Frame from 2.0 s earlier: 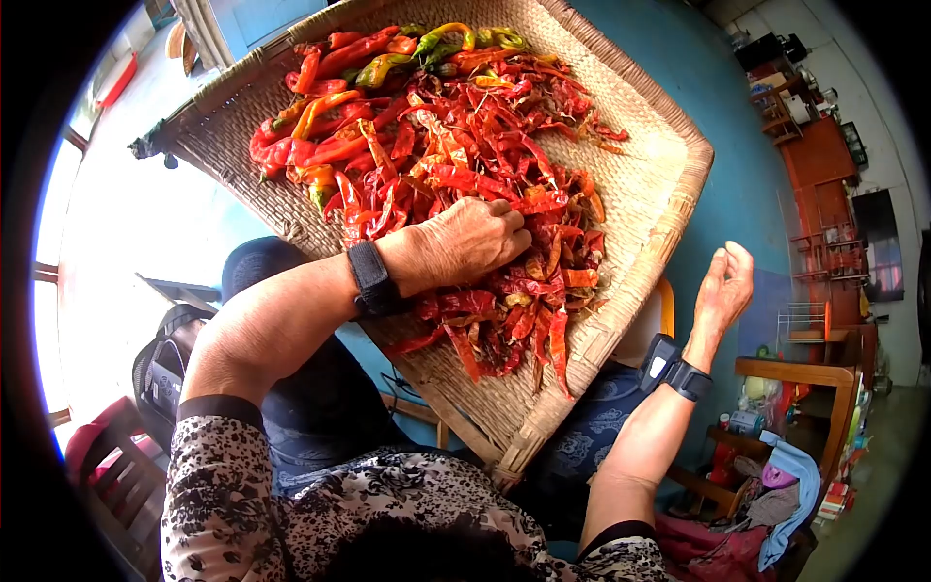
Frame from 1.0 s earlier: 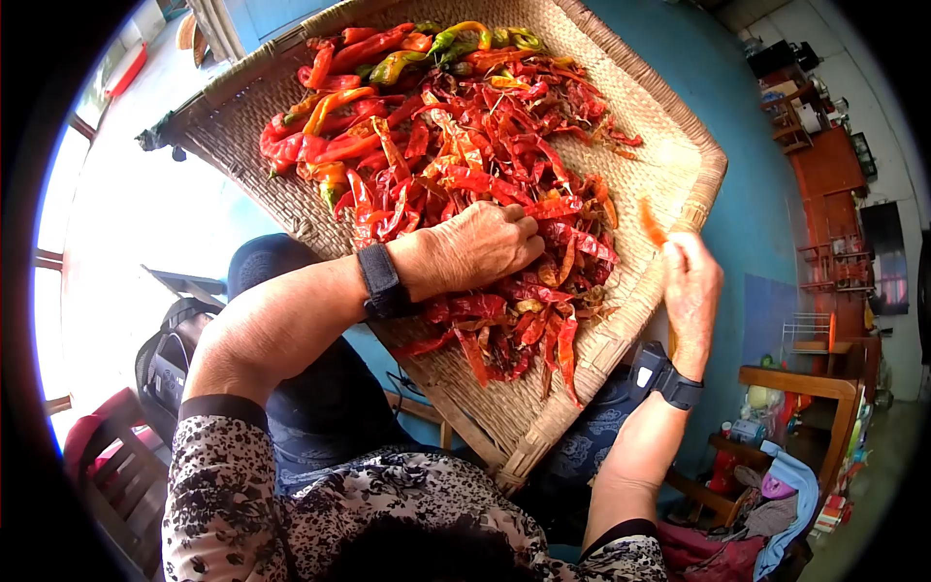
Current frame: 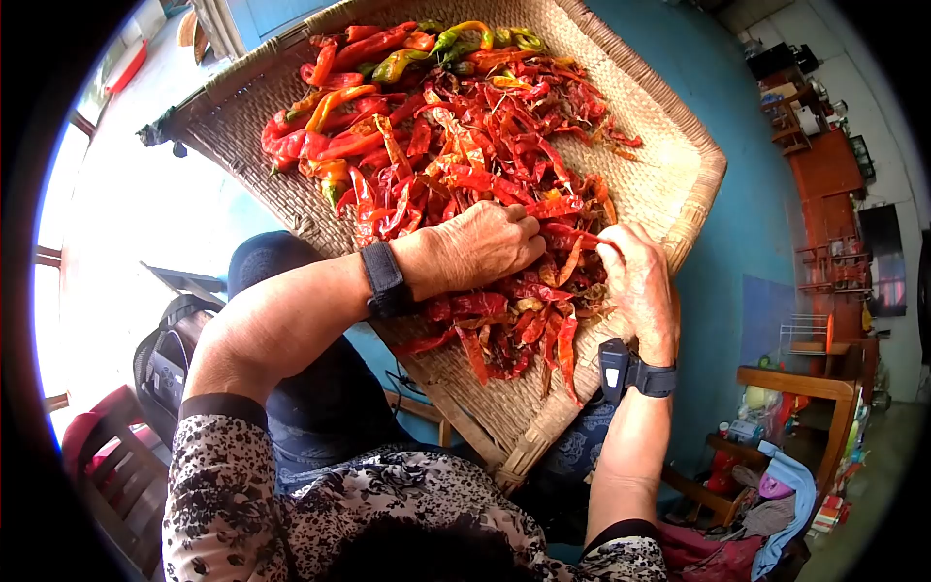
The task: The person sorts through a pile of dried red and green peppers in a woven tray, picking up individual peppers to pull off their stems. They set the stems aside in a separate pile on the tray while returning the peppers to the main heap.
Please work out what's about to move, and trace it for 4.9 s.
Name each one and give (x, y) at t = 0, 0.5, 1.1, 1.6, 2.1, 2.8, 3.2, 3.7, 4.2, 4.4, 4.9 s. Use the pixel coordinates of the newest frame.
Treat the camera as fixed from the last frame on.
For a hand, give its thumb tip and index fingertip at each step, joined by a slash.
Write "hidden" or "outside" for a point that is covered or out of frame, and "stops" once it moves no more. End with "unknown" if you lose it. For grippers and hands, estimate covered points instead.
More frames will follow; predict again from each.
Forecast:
long red dried pepper: (576, 236) (701, 247) hidden hidden hidden hidden hidden hidden hidden hidden hidden
curved red dried pepper: hidden hidden hidden hidden (571, 243) (618, 194) (635, 205) hidden hidden hidden hidden
small red dried pepper: hidden hidden hidden hidden hidden hidden hidden hidden (586, 269) (625, 236) hidden
left hand: (513, 251)/(519, 242) (515, 252)/(522, 243) (515, 253)/(519, 243) (516, 252)/(517, 243) (517, 254)/(520, 243) (495, 247)/(500, 235) (506, 250)/(506, 240) (510, 254)/(513, 243) (510, 256)/(515, 245) (510, 255)/(515, 245) (527, 262)/(532, 248)
right hand: (608, 243)/(608, 234) (709, 256)/(718, 245) (592, 240)/(594, 202) (585, 250)/(581, 231) (575, 253)/(572, 224) (574, 213)/(576, 192) (622, 210)/(627, 174) (708, 255)/(721, 244) (583, 268)/(585, 255) (616, 233)/(619, 228) (696, 247)/(714, 228)

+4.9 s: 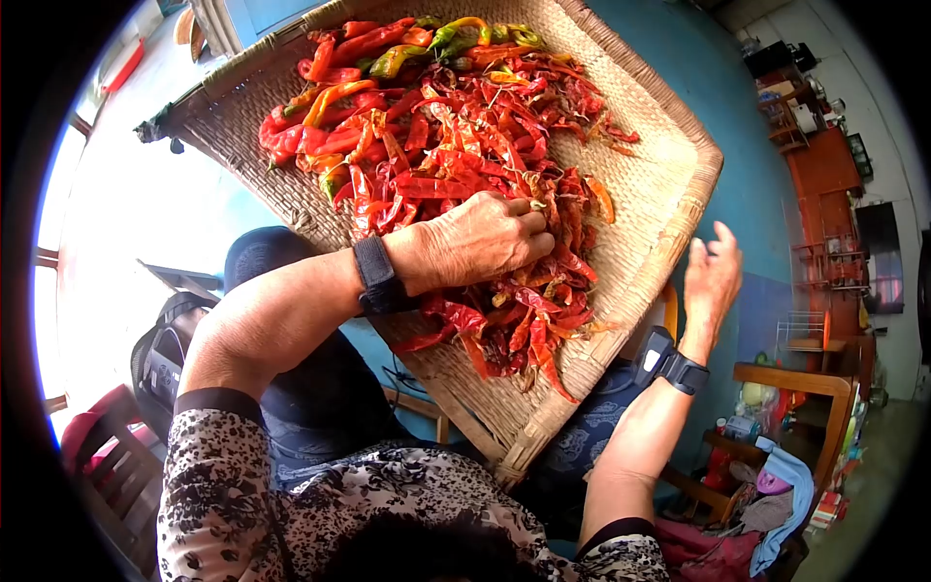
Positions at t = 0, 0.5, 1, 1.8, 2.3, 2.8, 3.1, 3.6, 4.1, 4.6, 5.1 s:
yellow-orange dried pepper: (599, 198) (599, 198) (599, 198) (626, 194) (641, 192) hidden hidden hidden hidden hidden hidden
dark red dried pepper: hidden hidden hidden (559, 311) (559, 311) (559, 311) (559, 311) (594, 275) hidden hidden hidden
thin orange-red pepper: hidden hidden (541, 198) (550, 193) (557, 264) stops
left hand: (525, 255)/(530, 241) (540, 336)/(558, 328) (532, 279)/(541, 266) (509, 195)/(516, 172) (517, 226)/(528, 207) (528, 236)/(541, 222) (522, 240)/(536, 222) (522, 243)/(534, 229) (521, 247)/(536, 232) (525, 254)/(536, 239) (522, 257)/(533, 244)
right hand: (694, 241)/(712, 223) (581, 262)/(575, 239) (583, 211)/(571, 194) (571, 203)/(568, 167) (647, 201)/(648, 186) (709, 241)/(714, 238) (565, 286)/(585, 278) (599, 233)/(601, 225) (723, 238)/(737, 232) (565, 237)/(568, 214) (573, 225)/(578, 215)

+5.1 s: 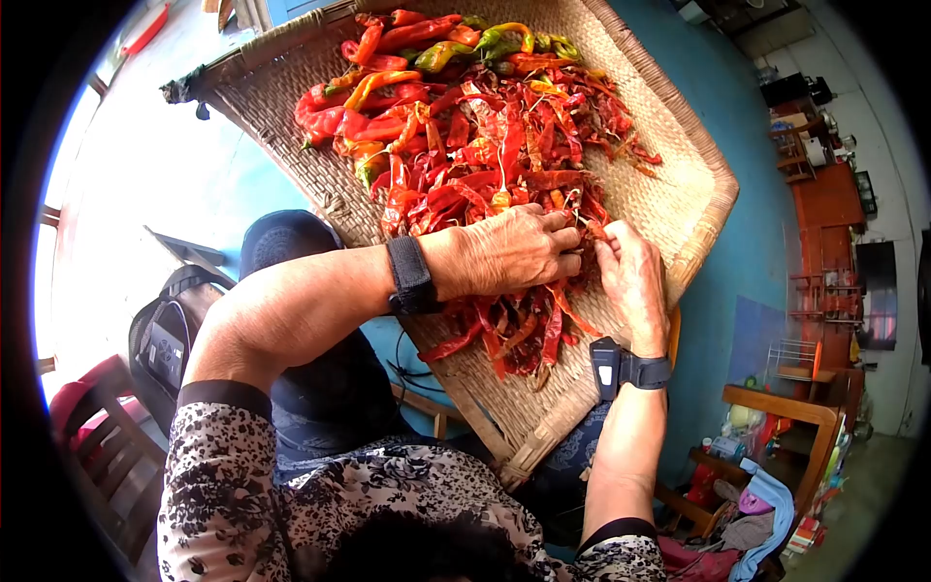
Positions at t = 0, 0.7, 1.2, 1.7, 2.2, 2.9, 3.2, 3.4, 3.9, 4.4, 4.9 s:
orange-red pepper scrap: (596, 230) (580, 235) stops
right hand: (601, 240)/(607, 231) (590, 248)/(587, 223) (589, 250)/(587, 228) (589, 252)/(586, 229) (588, 253)/(586, 232) stops

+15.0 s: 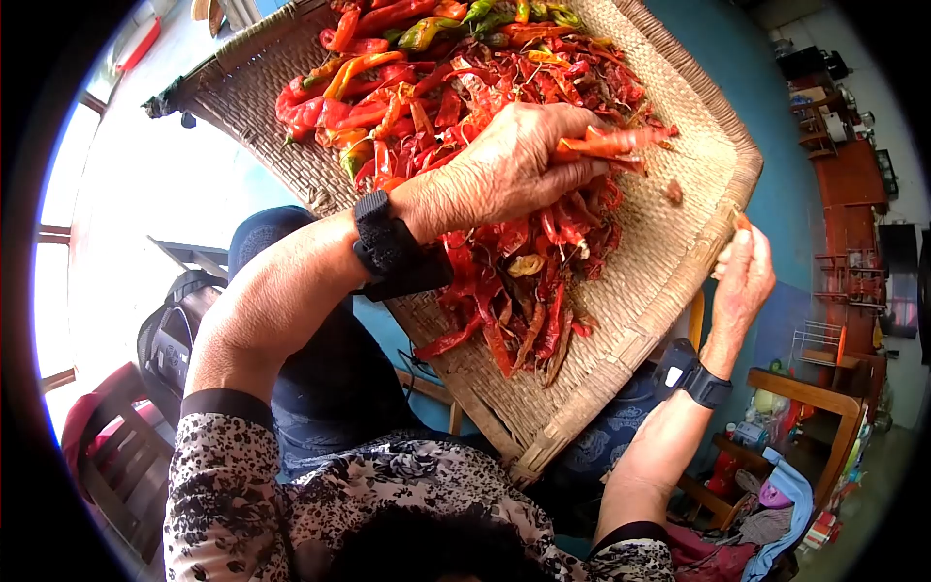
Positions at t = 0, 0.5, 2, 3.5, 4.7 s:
handful of red peppers: (599, 145) (586, 120) (567, 100) (598, 163) (603, 166)
left hand: (590, 172)/(603, 132) (617, 151)/(620, 141) (585, 121)/(590, 136) (627, 193)/(626, 193) (626, 193)/(619, 201)
right hand: (744, 227)/(734, 216) (707, 219)/(717, 200) (651, 209)/(646, 213) (632, 197)/(637, 171) (652, 212)/(665, 176)

